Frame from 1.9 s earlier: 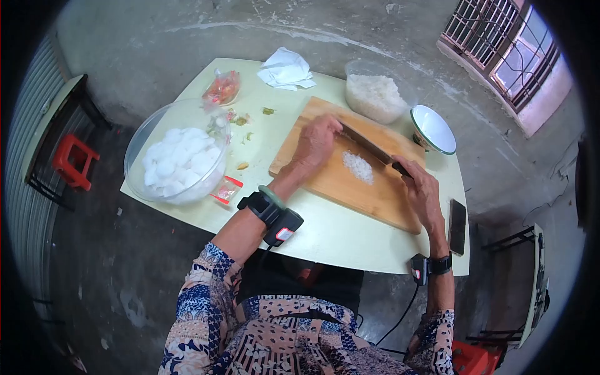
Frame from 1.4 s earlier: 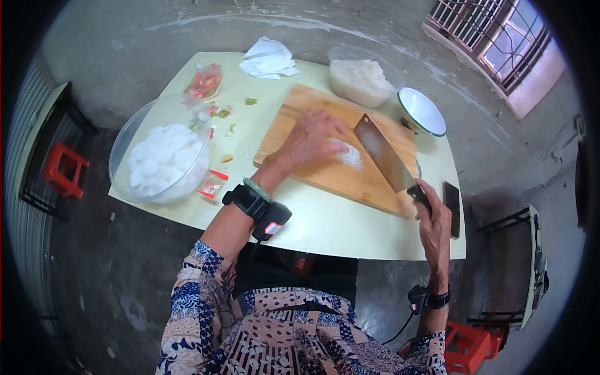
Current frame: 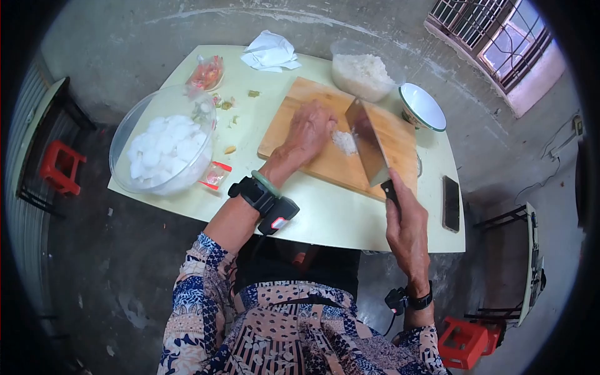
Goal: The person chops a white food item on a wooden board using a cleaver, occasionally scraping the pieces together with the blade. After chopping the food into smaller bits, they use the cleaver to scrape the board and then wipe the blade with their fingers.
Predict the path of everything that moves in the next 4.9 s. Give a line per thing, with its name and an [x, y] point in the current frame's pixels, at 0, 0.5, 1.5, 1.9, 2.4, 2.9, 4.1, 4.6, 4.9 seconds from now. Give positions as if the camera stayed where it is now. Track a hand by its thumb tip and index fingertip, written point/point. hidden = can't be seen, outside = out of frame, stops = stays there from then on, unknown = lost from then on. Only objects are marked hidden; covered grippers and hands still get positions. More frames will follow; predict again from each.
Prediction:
steel cleaver with black handle: [370, 147] [359, 147] [363, 147] [358, 152] [359, 154] [365, 152] [378, 154] [381, 152] [383, 152]
left hand: [331, 124]/[328, 122] [324, 113]/[321, 108] [317, 119]/[315, 118] [330, 109]/[320, 109] [325, 105]/[318, 102] [325, 114]/[320, 113] [327, 124]/[322, 122] stops

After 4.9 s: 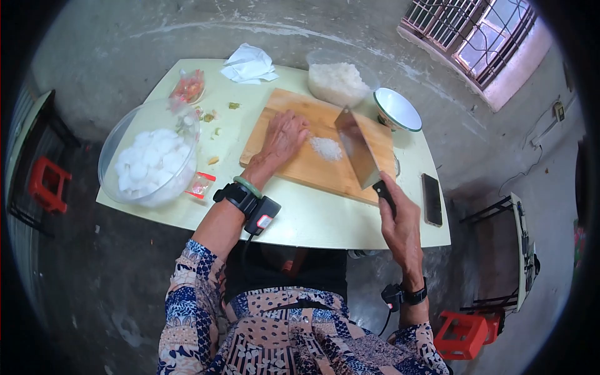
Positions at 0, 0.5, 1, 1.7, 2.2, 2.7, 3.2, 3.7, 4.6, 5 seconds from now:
steel cleaver with black handle: [360, 153] [353, 158] [347, 157] [340, 155] [336, 156] [337, 160] [343, 159] [351, 159] [358, 147] [352, 155]
left hand: [304, 131]/[300, 130] [311, 127]/[307, 126] [313, 127]/[305, 126] [300, 115]/[292, 116] [299, 113]/[292, 112] [298, 114]/[291, 114] [299, 119]/[293, 118] stops
right hand: [384, 201]/[383, 173] [378, 204]/[377, 177] [375, 203]/[374, 174] [368, 207]/[365, 176] [366, 207]/[362, 177] [366, 209]/[364, 179] [371, 208]/[369, 179] [377, 205]/[376, 178] [388, 183]/[383, 157] [388, 194]/[383, 167]

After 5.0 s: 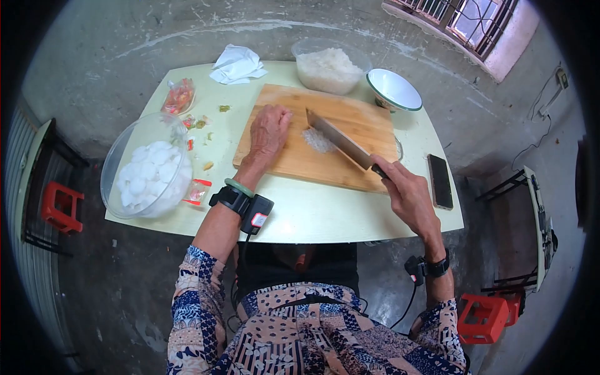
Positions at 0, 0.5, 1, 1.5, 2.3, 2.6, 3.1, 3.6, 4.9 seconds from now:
steel cleaver with black handle: [343, 143] [345, 136] [338, 137] [333, 142] [331, 150] [331, 151] [335, 150] [335, 147] [348, 136]
right hand: [387, 181]/[377, 153] [387, 176]/[378, 148] [384, 180]/[373, 153] [382, 182]/[369, 156] [380, 189]/[369, 164] [381, 190]/[369, 165] [382, 192]/[371, 165] [377, 197]/[367, 166] [388, 182]/[381, 153]

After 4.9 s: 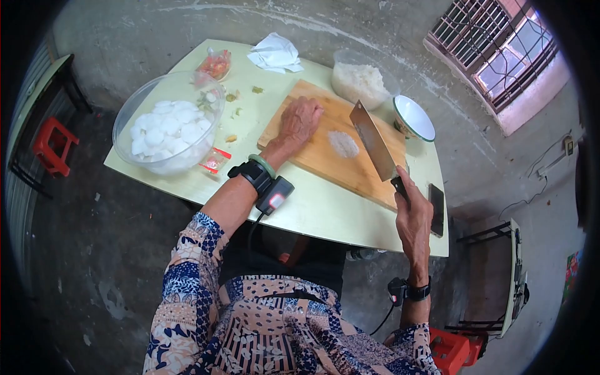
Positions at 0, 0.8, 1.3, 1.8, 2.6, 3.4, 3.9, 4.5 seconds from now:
steel cleaver with black handle: [376, 146] [371, 153] [366, 151] [365, 154] [362, 152] [379, 145] [366, 152] [375, 148]
left hand: [320, 111]/[315, 109] [321, 111]/[316, 109] [321, 111]/[315, 110] [321, 111]/[315, 111] [321, 110]/[315, 109] [320, 116]/[317, 114] [321, 115]/[318, 113] [340, 129]/[347, 125]
right hand: [401, 195]/[401, 167] [397, 197]/[396, 170] [394, 195]/[394, 169] [393, 199]/[392, 171] [390, 200]/[390, 173] [403, 191]/[403, 165] [391, 200]/[388, 173] [396, 197]/[396, 164]

